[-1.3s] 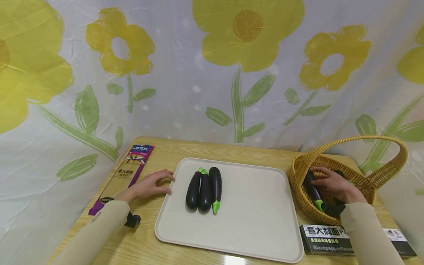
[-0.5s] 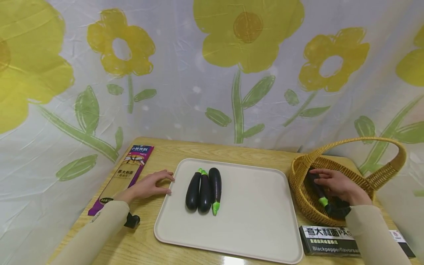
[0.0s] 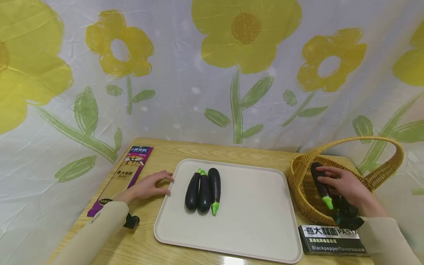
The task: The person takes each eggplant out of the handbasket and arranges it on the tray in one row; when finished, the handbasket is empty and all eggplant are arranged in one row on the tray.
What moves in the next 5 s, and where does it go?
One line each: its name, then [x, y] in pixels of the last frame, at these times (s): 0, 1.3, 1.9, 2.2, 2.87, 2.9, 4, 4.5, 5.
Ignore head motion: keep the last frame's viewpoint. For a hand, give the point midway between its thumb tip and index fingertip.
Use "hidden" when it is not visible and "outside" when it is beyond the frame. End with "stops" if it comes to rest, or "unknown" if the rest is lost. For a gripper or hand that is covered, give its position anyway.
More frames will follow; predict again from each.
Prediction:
dark purple eggplant with green stem: [321, 184] [302, 212] [260, 200] [238, 198] [228, 190] stops
right hand: [310, 173] [292, 199] [252, 189] [231, 188] [221, 182] [221, 183] [221, 184] stops

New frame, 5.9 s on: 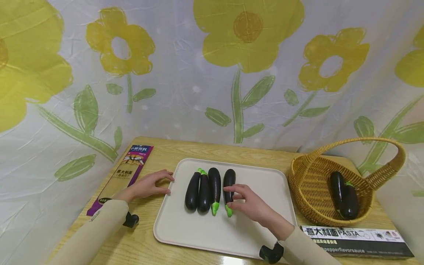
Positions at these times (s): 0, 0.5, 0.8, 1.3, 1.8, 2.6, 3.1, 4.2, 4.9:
dark purple eggplant with green stem: [337, 188] [337, 188] [337, 188] [337, 188] [338, 188] [326, 188] [314, 184] [314, 186] [317, 185]
right hand: [220, 195] [250, 197] [291, 183] [333, 163] [332, 165] [326, 170] [313, 171] [308, 174] [307, 170]

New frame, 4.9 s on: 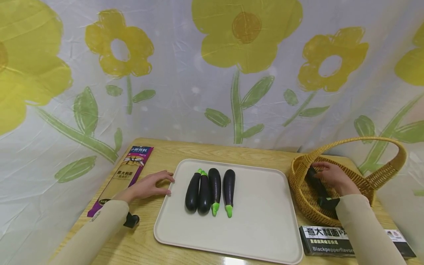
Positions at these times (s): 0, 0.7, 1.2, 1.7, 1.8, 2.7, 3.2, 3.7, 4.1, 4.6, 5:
dark purple eggplant with green stem: [317, 185] [311, 190] [324, 181] [328, 190] [330, 193] [287, 199] [255, 195] [245, 191] [242, 191] [238, 192] [238, 191]
right hand: [307, 170] [299, 176] [311, 170] [316, 178] [316, 182] [276, 187] [246, 186] [237, 182] [234, 184] stops

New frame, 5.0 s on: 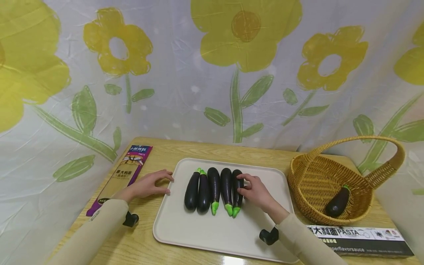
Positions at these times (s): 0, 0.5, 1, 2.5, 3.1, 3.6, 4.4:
dark purple eggplant with green stem: [338, 202] [338, 202] [338, 202] [338, 202] [321, 176] [319, 174] [315, 177]
right hand: [233, 183] [236, 189] [250, 192] unknown

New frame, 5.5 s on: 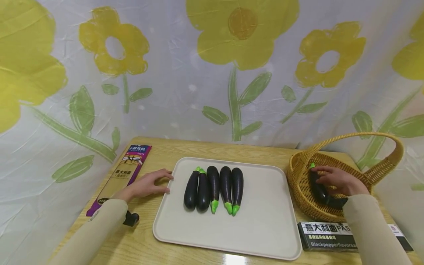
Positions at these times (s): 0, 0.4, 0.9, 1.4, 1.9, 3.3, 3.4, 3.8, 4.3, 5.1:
dark purple eggplant with green stem: [317, 184] [323, 184] [317, 187] [326, 180] [327, 178] [282, 201] [275, 200] [256, 196] [249, 194] hidden
right hand: [307, 175] [310, 177] [309, 181] [311, 172] [314, 169] [270, 193] [263, 192] [247, 189] [241, 187] unknown

